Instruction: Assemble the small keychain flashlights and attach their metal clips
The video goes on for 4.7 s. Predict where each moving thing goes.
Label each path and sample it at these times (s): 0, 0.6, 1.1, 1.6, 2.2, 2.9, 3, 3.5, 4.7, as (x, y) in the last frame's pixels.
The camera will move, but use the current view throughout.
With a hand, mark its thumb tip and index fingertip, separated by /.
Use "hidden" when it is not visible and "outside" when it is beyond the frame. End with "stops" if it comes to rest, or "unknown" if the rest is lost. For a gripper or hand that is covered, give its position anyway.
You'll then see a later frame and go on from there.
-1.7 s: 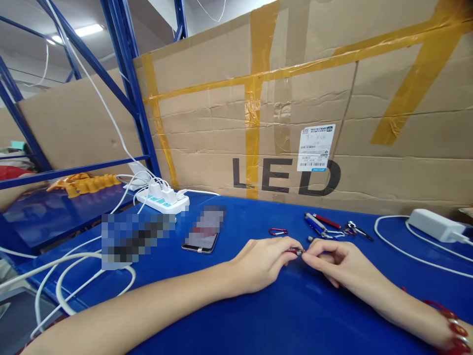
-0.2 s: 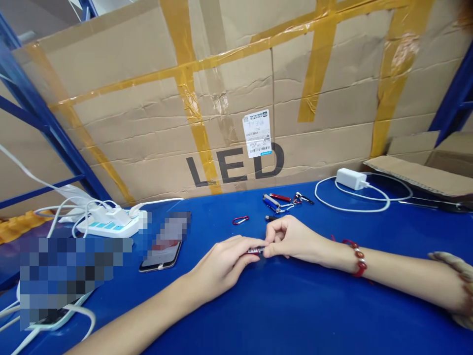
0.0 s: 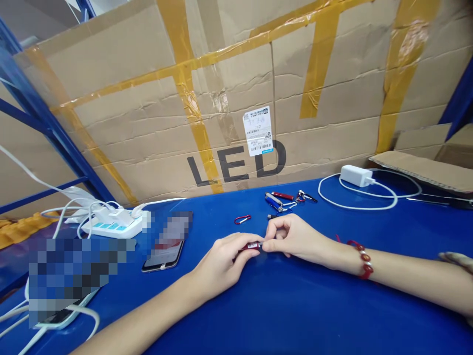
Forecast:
left hand: (257, 250)/(268, 243) (253, 242)/(264, 242) (255, 250)/(266, 248) (256, 255)/(265, 254) (255, 252)/(259, 255) (254, 245)/(262, 240) (256, 248)/(265, 241) (256, 249)/(270, 248) (250, 251)/(255, 250)
right hand: (257, 247)/(268, 247) (264, 244)/(260, 243) (266, 245)/(265, 257) (264, 249)/(267, 261) (258, 252)/(274, 256) (258, 245)/(265, 247) (260, 250)/(267, 249) (258, 255)/(277, 248) (252, 248)/(272, 250)

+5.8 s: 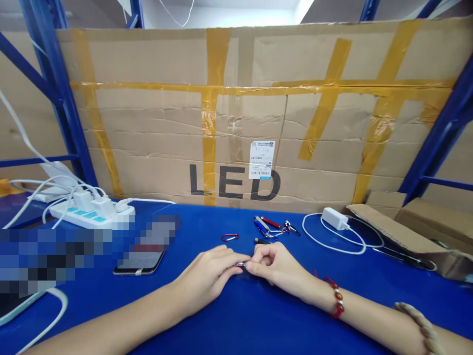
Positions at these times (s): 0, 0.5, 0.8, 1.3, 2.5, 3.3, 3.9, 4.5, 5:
small red keychain flashlight: (242, 265) (241, 255) (239, 254) (242, 258) (241, 265) (239, 257) stops
left hand: (240, 267)/(252, 264) (239, 257)/(247, 260) (240, 256)/(245, 261) (240, 259)/(242, 268) (243, 269)/(255, 260) (237, 260)/(243, 262) (238, 260)/(245, 262) (239, 261)/(246, 257) (239, 260)/(246, 256)
right hand: (241, 265)/(254, 272) (247, 258)/(246, 254) (248, 260)/(243, 252) (252, 259)/(249, 266) (244, 266)/(254, 276) (242, 258)/(243, 258) (244, 253)/(244, 258) stops

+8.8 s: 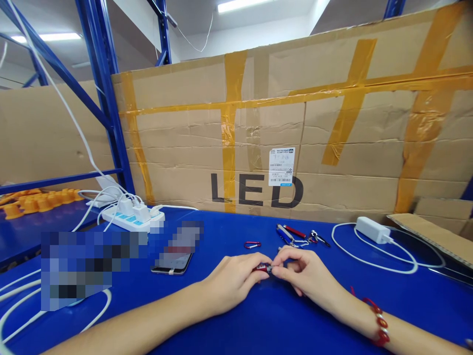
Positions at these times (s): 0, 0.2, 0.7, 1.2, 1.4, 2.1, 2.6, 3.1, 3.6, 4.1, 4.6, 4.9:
left hand: (265, 273)/(274, 270) (265, 275)/(274, 271) (266, 273)/(271, 274) (265, 268)/(269, 274) (266, 270)/(272, 275) (269, 271)/(273, 278) (268, 271)/(271, 280) (269, 275)/(272, 282) (270, 275)/(273, 284) (269, 280)/(273, 275) (268, 270)/(274, 269) (265, 266)/(272, 268)
right hand: (269, 269)/(274, 272) (269, 269)/(274, 272) (269, 270)/(273, 269) (269, 272)/(268, 266) (270, 274)/(267, 268) (273, 270)/(266, 268) (271, 271)/(266, 268) (269, 271)/(269, 273) (271, 271)/(275, 276) (274, 255)/(277, 265) (273, 255)/(274, 262) (272, 259)/(272, 262)

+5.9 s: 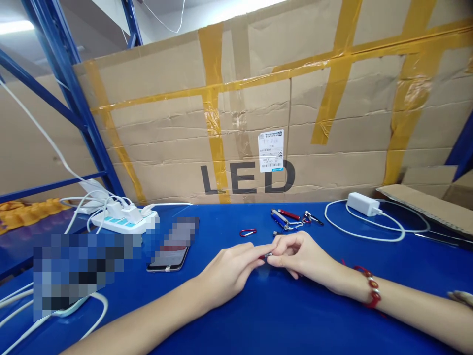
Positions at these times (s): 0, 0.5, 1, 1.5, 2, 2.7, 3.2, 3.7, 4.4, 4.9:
small red keychain flashlight: (266, 256) (263, 254) (262, 251) (260, 251) (257, 248) (262, 264) (261, 263) (260, 258) stops
left hand: (261, 260)/(277, 247) (260, 257)/(276, 251) (259, 254)/(273, 248) (259, 255)/(273, 249) (257, 251)/(266, 249) (261, 265)/(270, 272) (260, 264)/(268, 270) (259, 259)/(267, 263) (261, 261)/(268, 261) (260, 262)/(272, 255)
right hand: (265, 262)/(276, 264) (264, 256)/(270, 263) (264, 251)/(269, 261) (264, 250)/(268, 262) (264, 249)/(267, 252) (270, 262)/(271, 275) (263, 267)/(273, 269) (264, 263)/(276, 264) (264, 260)/(274, 264) (262, 262)/(280, 265)

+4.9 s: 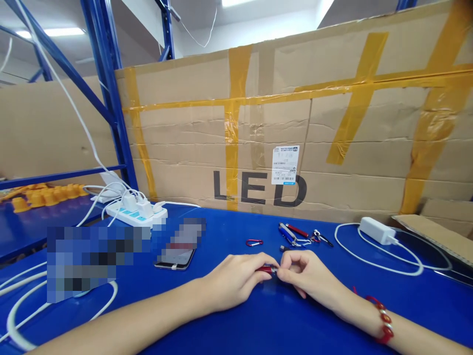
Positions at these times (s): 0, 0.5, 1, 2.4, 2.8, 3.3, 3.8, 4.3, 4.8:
left hand: (268, 274)/(280, 269) (266, 274)/(282, 269) (265, 270)/(276, 267) (266, 277)/(264, 283) (266, 274)/(267, 281) (268, 273)/(279, 268) (267, 269)/(277, 268) (264, 268)/(272, 272) (267, 276)/(275, 279)

